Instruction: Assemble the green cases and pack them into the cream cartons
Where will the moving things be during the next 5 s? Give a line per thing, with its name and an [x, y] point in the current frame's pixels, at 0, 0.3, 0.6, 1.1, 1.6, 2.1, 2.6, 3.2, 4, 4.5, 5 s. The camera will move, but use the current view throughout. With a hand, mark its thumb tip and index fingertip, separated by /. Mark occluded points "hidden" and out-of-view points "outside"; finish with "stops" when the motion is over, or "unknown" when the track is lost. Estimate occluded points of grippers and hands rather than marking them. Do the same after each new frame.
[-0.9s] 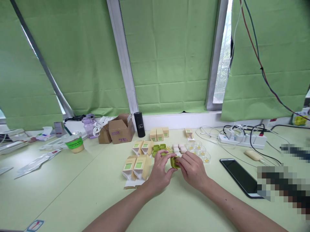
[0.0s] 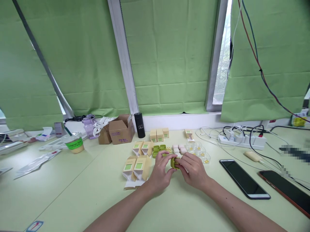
left hand: [173, 169]/[176, 157] [173, 166]/[175, 154] [175, 166]/[173, 151] [171, 159]/[172, 159] [171, 159]/[172, 163] [171, 159]/[171, 163] [171, 159]/[171, 163] [169, 158]/[170, 162] [168, 159]/[169, 163] [166, 157]/[166, 159] [174, 166]/[172, 154]
right hand: [180, 163]/[174, 163] [181, 165]/[175, 155] [180, 165]/[175, 153] [181, 163]/[176, 154] stops

